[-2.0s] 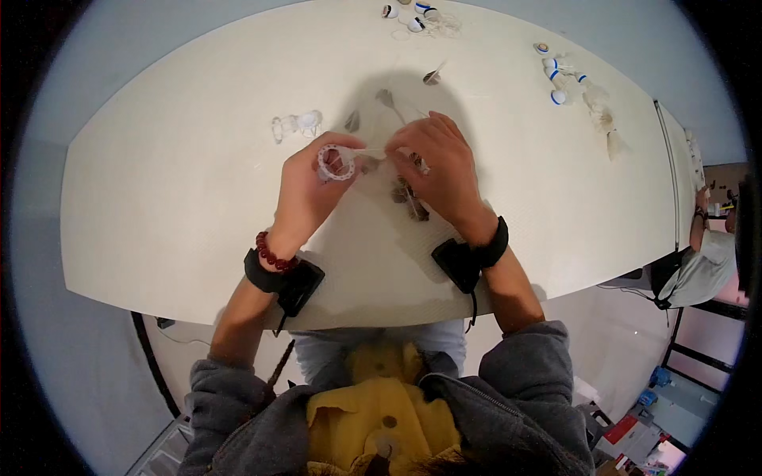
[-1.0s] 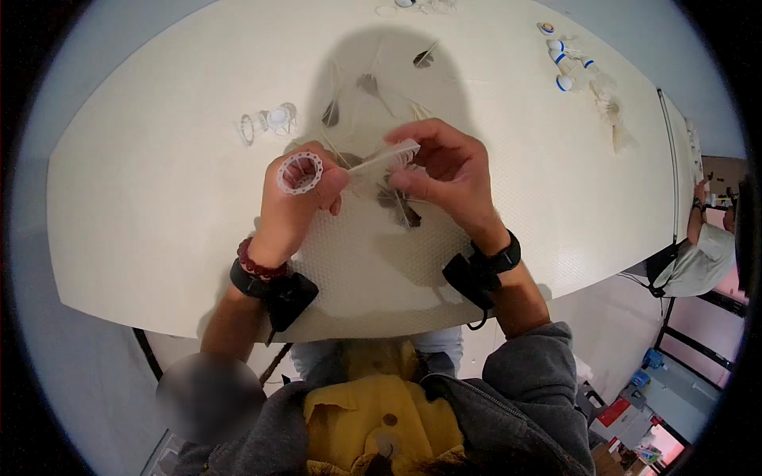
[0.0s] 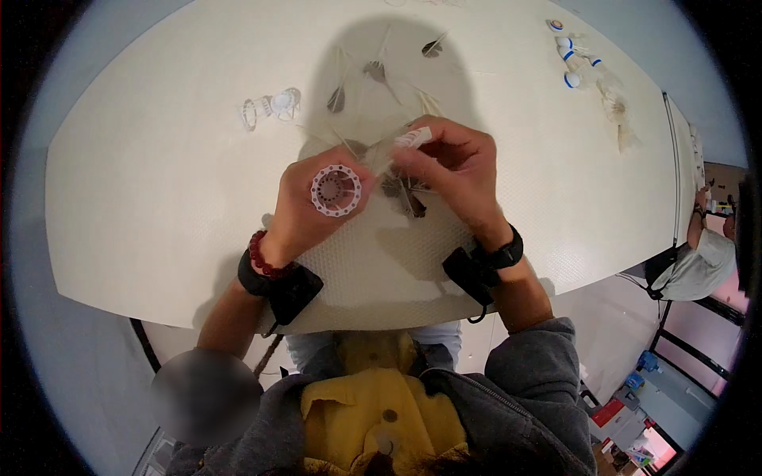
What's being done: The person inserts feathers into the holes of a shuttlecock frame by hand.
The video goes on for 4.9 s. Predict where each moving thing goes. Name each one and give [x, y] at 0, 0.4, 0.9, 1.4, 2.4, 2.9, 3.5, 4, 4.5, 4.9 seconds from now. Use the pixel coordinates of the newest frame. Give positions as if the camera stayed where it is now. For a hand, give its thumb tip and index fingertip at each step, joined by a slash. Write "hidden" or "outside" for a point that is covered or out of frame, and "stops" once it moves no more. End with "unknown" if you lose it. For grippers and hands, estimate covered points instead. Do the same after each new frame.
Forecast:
white plastic shuttlecock frame: [336, 190] [336, 187] [336, 187] [334, 181] [352, 177] [376, 180] [377, 179] [379, 183] stops
white feather: [402, 145] [403, 145] [410, 149] [422, 139] [437, 125] [431, 146] [425, 144] [415, 154] [404, 151] [406, 154]
left hand: [369, 184]/[359, 181] [370, 186]/[360, 184] [370, 186]/[358, 187] [380, 186]/[377, 171] [372, 187]/[362, 165] [382, 199]/[383, 161] [378, 190]/[378, 150] [377, 190]/[362, 148] [380, 190]/[380, 159] [386, 197]/[388, 160]
right hand: [398, 156]/[401, 159] [461, 113]/[454, 103] [397, 159]/[397, 155] [411, 148]/[408, 146] [418, 139]/[416, 131] [406, 157]/[409, 143] [404, 156]/[409, 143] [400, 164]/[401, 153] [402, 163]/[406, 152] [401, 161]/[411, 154]

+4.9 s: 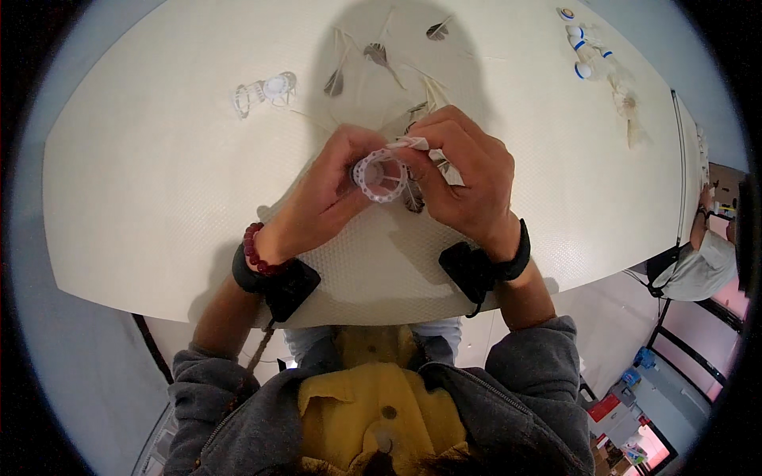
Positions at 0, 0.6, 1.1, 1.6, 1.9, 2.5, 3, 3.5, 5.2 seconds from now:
white plastic shuttlecock frame: [380, 176] [376, 169] [375, 170] [350, 142] [346, 140] [341, 135] [342, 133] [339, 136] [346, 175]
white feather: [407, 143] [395, 135] [394, 136] [355, 114] [352, 106] [344, 99] [339, 96] [334, 96] [348, 138]
white feather: hidden hidden hidden hidden hidden hidden [416, 130] [413, 120] [392, 135]
dark brown feather: hidden hidden hidden [413, 131] [413, 131] [404, 118] [406, 108] stops
left hand: [386, 188]/[388, 149] [380, 183]/[379, 144] [379, 184]/[379, 151] [365, 159]/[354, 129] [352, 153]/[347, 134] [351, 151]/[340, 116] [353, 149]/[344, 119] [355, 149]/[343, 128] [380, 187]/[375, 171]
right hand: [402, 150]/[413, 143] [387, 153]/[402, 137] [397, 145]/[404, 140] [465, 93]/[465, 80] [445, 111]/[454, 88] [396, 141]/[427, 111] [443, 119]/[444, 108] [426, 127]/[435, 124] [400, 150]/[392, 133]

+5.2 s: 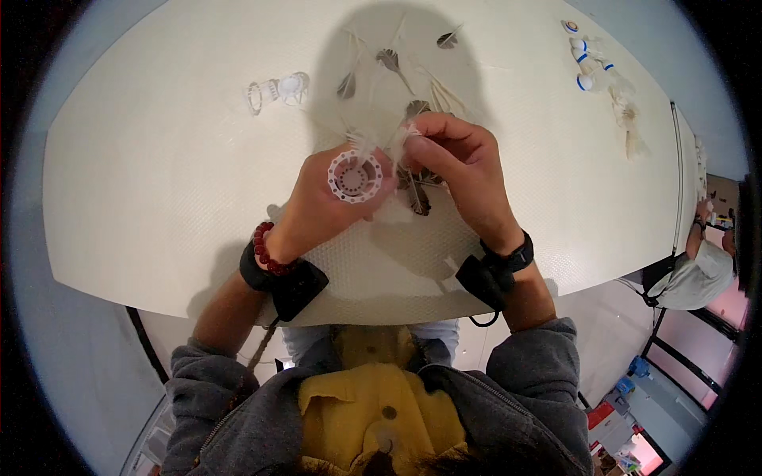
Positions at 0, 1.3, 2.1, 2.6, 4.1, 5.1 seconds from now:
white plastic shuttlecock frame: [355, 176] [353, 172] [388, 184] [340, 162] [345, 177] [375, 173]
white feather: [402, 138] [432, 124] [415, 135] [424, 148] [419, 135] [438, 131]
left hand: [388, 189]/[383, 173] [390, 181]/[377, 174] [390, 199]/[393, 158] [378, 170]/[379, 175] [384, 178]/[373, 172] [381, 186]/[369, 150]
right hand: [409, 153]/[403, 136] [443, 115]/[430, 119] [411, 151]/[413, 141] [423, 153]/[419, 142] [404, 152]/[402, 149] [419, 140]/[416, 138]

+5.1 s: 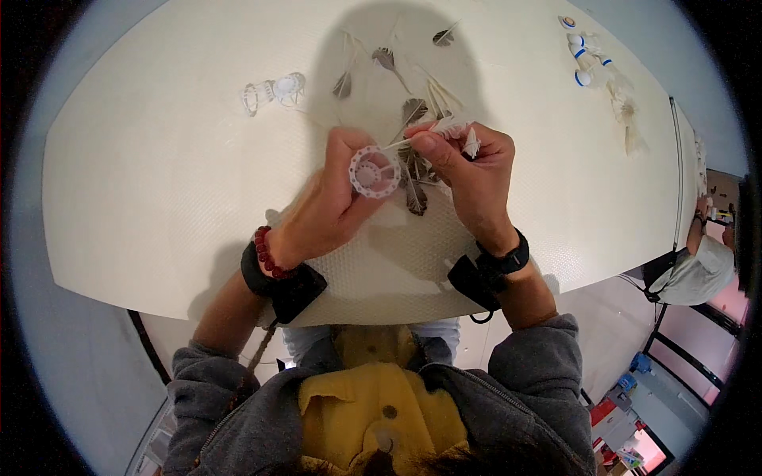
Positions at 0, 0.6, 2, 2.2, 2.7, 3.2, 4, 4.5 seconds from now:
white plastic shuttlecock frame: [374, 171] [387, 183] [393, 181] [394, 183] [392, 182] [383, 172] [354, 149] [370, 157]
white feather: [436, 129] [434, 135] [424, 136] [421, 142] [412, 145] [428, 125] [430, 120] [436, 120]
left hand: [381, 184]/[368, 149] [390, 189]/[394, 148] [390, 192]/[400, 157] [391, 192]/[401, 158] [384, 194]/[399, 160] [381, 192]/[388, 153] [379, 172]/[378, 139] [379, 174]/[381, 150]
right hand: [417, 138]/[414, 136] [410, 147]/[411, 141] [412, 152]/[423, 140] [412, 156]/[423, 146] [404, 159]/[419, 160] [420, 140]/[417, 124] [423, 125]/[410, 129] [429, 130]/[428, 109]

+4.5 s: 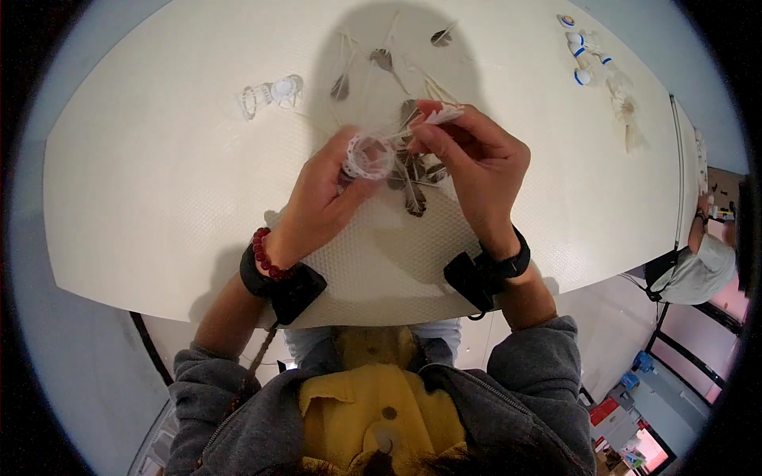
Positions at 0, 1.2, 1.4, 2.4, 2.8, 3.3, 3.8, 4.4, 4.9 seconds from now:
white plastic shuttlecock frame: [368, 158] [382, 175] [380, 175] [382, 181] [384, 181] [377, 173] [380, 180] stops
white feather: [433, 120] [407, 137] [409, 135] [406, 150] [410, 144] [402, 133] [401, 145] [406, 139] [408, 140]
left hand: [377, 175]/[380, 151] [387, 187]/[387, 152] [386, 187]/[388, 155] [386, 188]/[390, 158] [392, 193]/[392, 165] [387, 189]/[377, 151] [391, 192]/[379, 153] [393, 191]/[381, 159] [394, 202]/[382, 158]
right hand: [426, 130]/[426, 109] [408, 154]/[412, 112] [409, 154]/[413, 113] [406, 162]/[404, 129] [409, 162]/[412, 120] [402, 155]/[413, 146] [405, 162]/[415, 156] [408, 156]/[420, 148] [395, 160]/[411, 146]

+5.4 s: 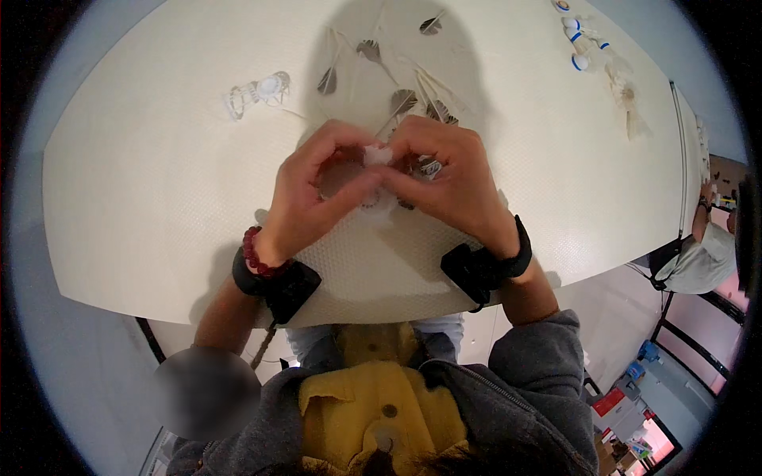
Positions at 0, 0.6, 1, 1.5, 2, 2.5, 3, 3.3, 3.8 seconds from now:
white feather: [375, 157] [370, 156] [355, 154] [350, 150] [349, 148] [354, 147] [350, 149] [352, 146] [360, 147]
white feather: [382, 156] [377, 155] [365, 153] [361, 148] [363, 144] [366, 141] [365, 147] [369, 140] [369, 141]
left hand: [368, 177]/[373, 146] [359, 168]/[358, 151] [350, 163]/[343, 146] [345, 160]/[340, 131] [346, 161]/[341, 145] [354, 163]/[345, 155] [351, 162]/[342, 161] [352, 161]/[344, 161] [356, 164]/[349, 151]
right hand: [381, 174]/[393, 162] [379, 176]/[387, 167] [368, 173]/[374, 166] [366, 167]/[375, 157] [369, 156]/[372, 153] [373, 151]/[374, 147] [371, 159]/[373, 153] [372, 152]/[372, 148] [375, 149]/[374, 144]

